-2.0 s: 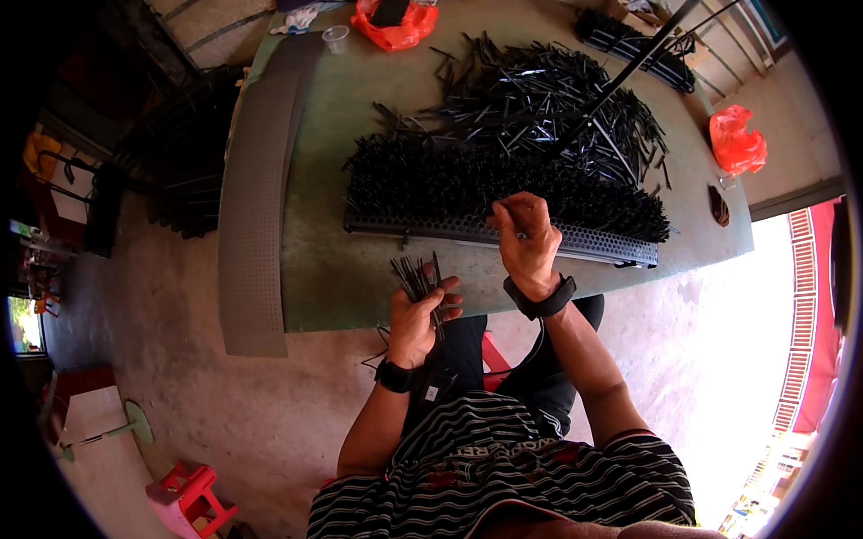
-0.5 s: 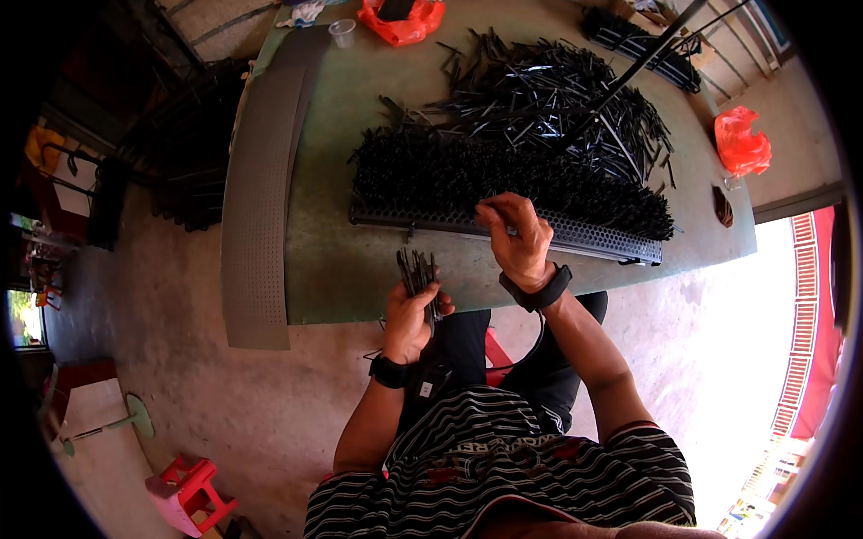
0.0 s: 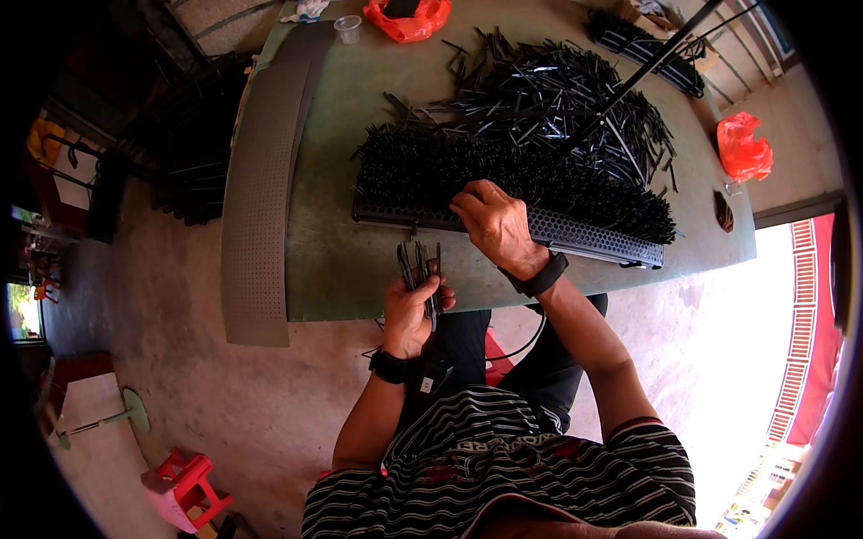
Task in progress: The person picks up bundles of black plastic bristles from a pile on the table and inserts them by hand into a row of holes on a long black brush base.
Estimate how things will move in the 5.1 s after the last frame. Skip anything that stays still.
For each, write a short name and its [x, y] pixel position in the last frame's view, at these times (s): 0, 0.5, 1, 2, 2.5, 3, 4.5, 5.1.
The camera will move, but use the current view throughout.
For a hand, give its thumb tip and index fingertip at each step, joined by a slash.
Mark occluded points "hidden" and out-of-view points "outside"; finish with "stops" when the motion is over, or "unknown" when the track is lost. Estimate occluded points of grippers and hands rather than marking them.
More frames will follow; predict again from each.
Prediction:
bundle of black plastic bristles: [421, 271] [432, 264] [423, 267] [438, 273] [435, 269] [446, 270] [440, 265] [433, 268]
left hand: [436, 276]/[438, 269] [444, 269]/[447, 258] [438, 272]/[440, 261] [453, 279]/[454, 262] [452, 278]/[454, 266] [462, 274]/[465, 263] [454, 271]/[457, 260] [449, 274]/[454, 262]
right hand: [463, 212]/[464, 201] [473, 307]/[456, 296] [492, 211]/[497, 197] [510, 206]/[517, 194] [485, 211]/[487, 202] [517, 204]/[520, 194] [482, 311]/[463, 296] [485, 308]/[473, 298]

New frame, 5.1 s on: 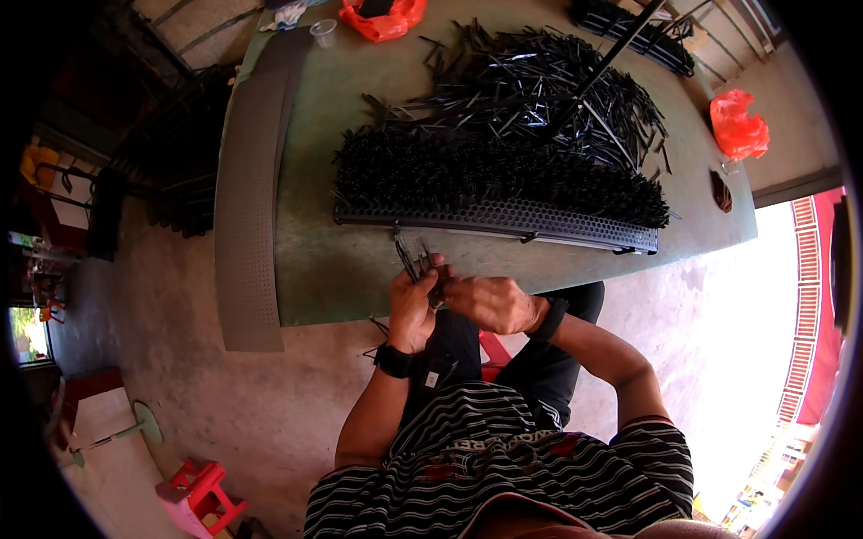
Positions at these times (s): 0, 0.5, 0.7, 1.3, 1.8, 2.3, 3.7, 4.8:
bundle of black plastic bristles: [418, 265] [420, 264] [418, 262] [442, 257] [444, 257] [458, 259] [442, 259] [452, 258]
left hand: [434, 271]/[439, 258] [430, 273]/[434, 260] [430, 272]/[433, 259] [446, 262]/[456, 256] [452, 268]/[454, 259] [467, 273]/[468, 265] [444, 268]/[453, 261] [454, 269]/[461, 259]
right hand: [471, 303]/[456, 295] [484, 205]/[489, 190] [474, 202]/[472, 195] [512, 199]/[518, 186] [485, 199]/[487, 190] [488, 219]/[486, 215] [499, 208]/[496, 197] [514, 192]/[515, 186]

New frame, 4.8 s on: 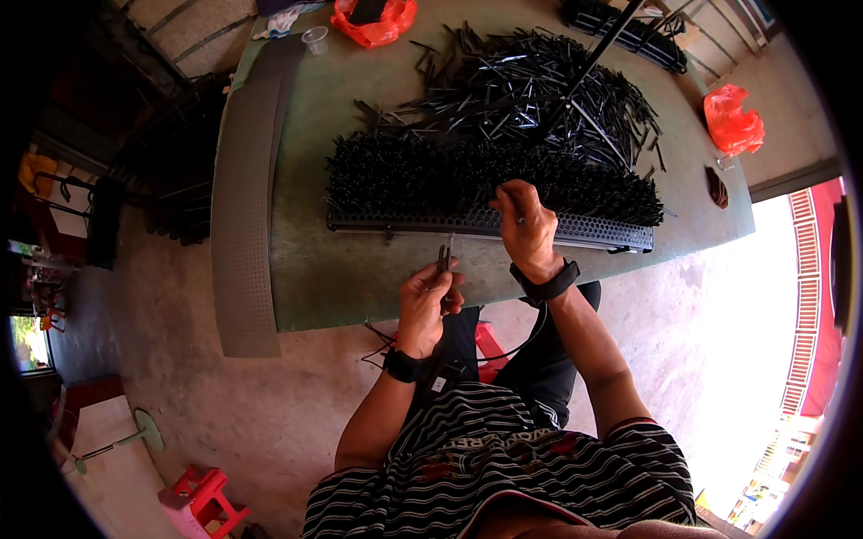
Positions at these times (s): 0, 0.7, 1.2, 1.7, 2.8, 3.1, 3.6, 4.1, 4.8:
bundle of black plastic bristles: [445, 261] [478, 268] [459, 281] [476, 269] hidden hidden hidden hidden hidden
left hand: [447, 272]/[454, 263] [480, 276]/[486, 264] [460, 273]/[471, 264] [473, 270]/[486, 261] [447, 262]/[455, 250] [397, 256]/[404, 237] [526, 252]/[522, 227] [519, 258]/[520, 228] [522, 235]/[522, 203]
right hand: [505, 194]/[506, 188] [497, 237]/[496, 235] [511, 198]/[516, 191] [480, 262]/[481, 244] [557, 202]/[559, 193] [654, 245]/[663, 236] [632, 238]/[633, 229] [634, 249]/[637, 238] [641, 240]/[641, 225]

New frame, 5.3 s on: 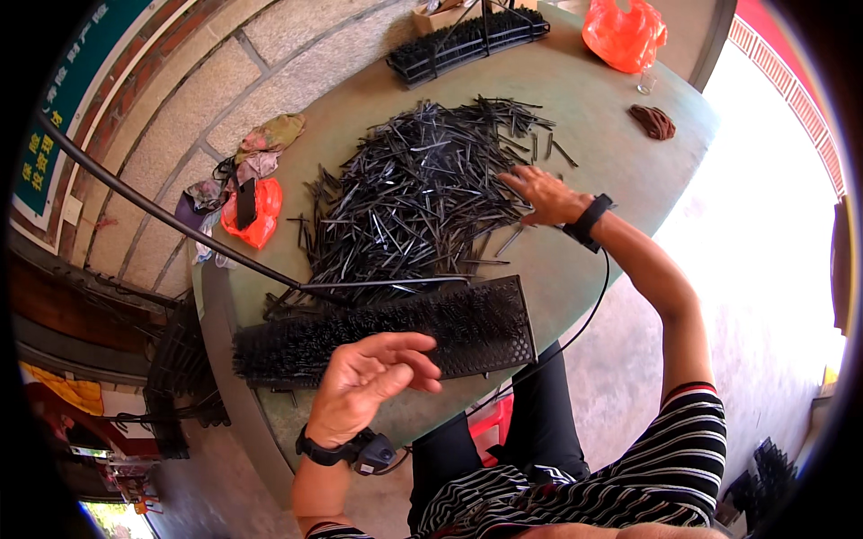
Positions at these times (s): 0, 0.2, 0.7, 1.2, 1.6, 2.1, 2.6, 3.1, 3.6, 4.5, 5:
thick bundle of black plastic bristles: hidden hidden hidden hidden hidden hidden hidden hidden [503, 180] [424, 194] [418, 193]
left hand: [408, 370]/[423, 340] [425, 346]/[442, 325] [404, 329]/[421, 314] [395, 328]/[412, 313] [397, 341]/[415, 326] [403, 336]/[420, 323] [389, 275]/[401, 230] [447, 262]/[456, 242] [478, 214]/[481, 217] [390, 157]/[408, 164] [392, 164]/[392, 165]
right hand: [525, 224]/[505, 174] [506, 244]/[462, 204] [476, 215]/[468, 201] [521, 194]/[515, 176] [531, 219]/[524, 157] [526, 201]/[531, 187] [534, 187]/[536, 180] [523, 174]/[523, 168] [499, 150]/[496, 142] [430, 187]/[406, 163] [447, 207]/[432, 186]

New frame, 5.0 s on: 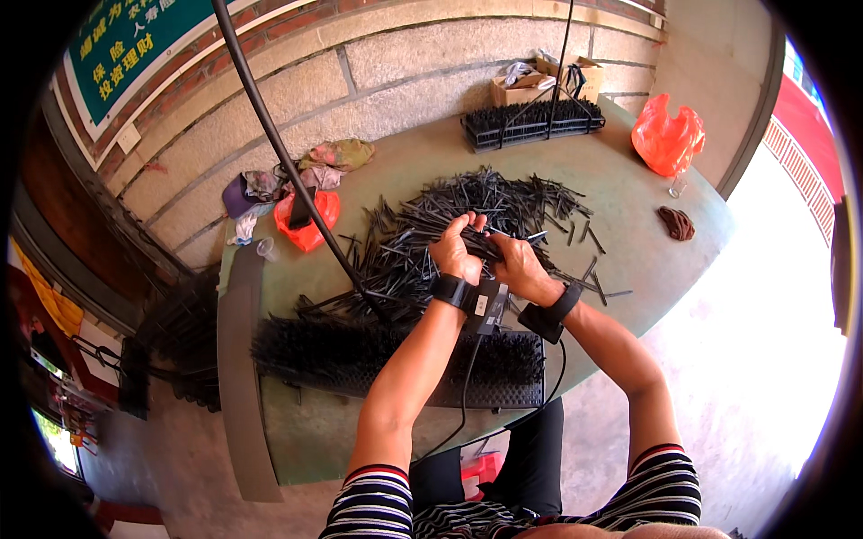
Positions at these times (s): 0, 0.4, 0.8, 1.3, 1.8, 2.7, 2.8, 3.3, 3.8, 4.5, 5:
long black perforated brush base: [399, 364] [399, 364] [399, 364] [399, 364] [399, 364] [399, 364] [399, 364] [399, 364] [405, 356] [417, 357] [401, 362]
thick bundle of black plastic bristles: [479, 244] [469, 210] [483, 207] [464, 224] [417, 305] [375, 470] [371, 465] [382, 440] [369, 444] [368, 439] [378, 436]
left hand: [462, 214]/[461, 215] [501, 212]/[475, 196] [513, 214]/[498, 199] [492, 230]/[485, 221] [449, 313]/[445, 292] [388, 485]/[397, 465] [385, 475]/[392, 461] [394, 443]/[397, 432] [382, 451]/[385, 437] [384, 447]/[383, 435] [394, 441]/[396, 431]
right hand: [501, 261]/[493, 241] [513, 226]/[487, 231] [506, 228]/[487, 231] [496, 247]/[480, 248] [503, 336]/[474, 324] [374, 421]/[370, 426] [378, 447]/[370, 443] [447, 465]/[427, 449] [542, 385]/[555, 374] [569, 353]/[569, 360] [400, 421]/[405, 412]

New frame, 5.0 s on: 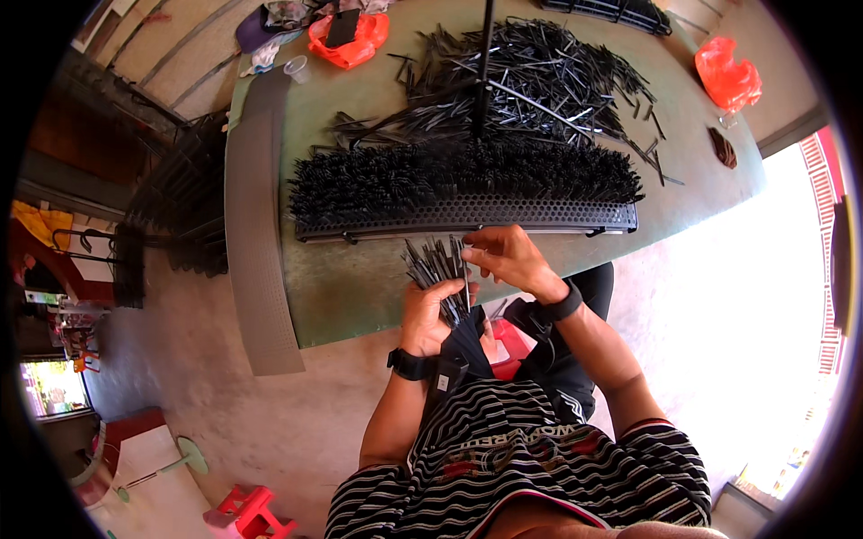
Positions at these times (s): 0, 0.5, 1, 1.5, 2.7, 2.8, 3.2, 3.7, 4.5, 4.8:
thick bundle of black plastic bristles: [440, 274] [425, 271] [420, 270] [423, 269] [429, 268] [425, 266] [419, 267] [420, 268] [440, 262] [438, 264]
left hand: [460, 280]/[461, 269] [444, 272]/[445, 263] [442, 270]/[437, 259] [447, 271]/[441, 260] [458, 265]/[447, 257] [448, 259]/[440, 254] [438, 262]/[436, 255] [444, 269]/[438, 260] [460, 264]/[460, 251] [461, 275]/[458, 256]
right hand: [473, 253]/[474, 244] [491, 184]/[496, 170] [472, 179]/[475, 166] [479, 179]/[485, 168] [475, 237]/[475, 232] [481, 235]/[479, 229] [510, 199]/[512, 188] [487, 180]/[487, 172] [491, 280]/[476, 271] [504, 193]/[504, 177]

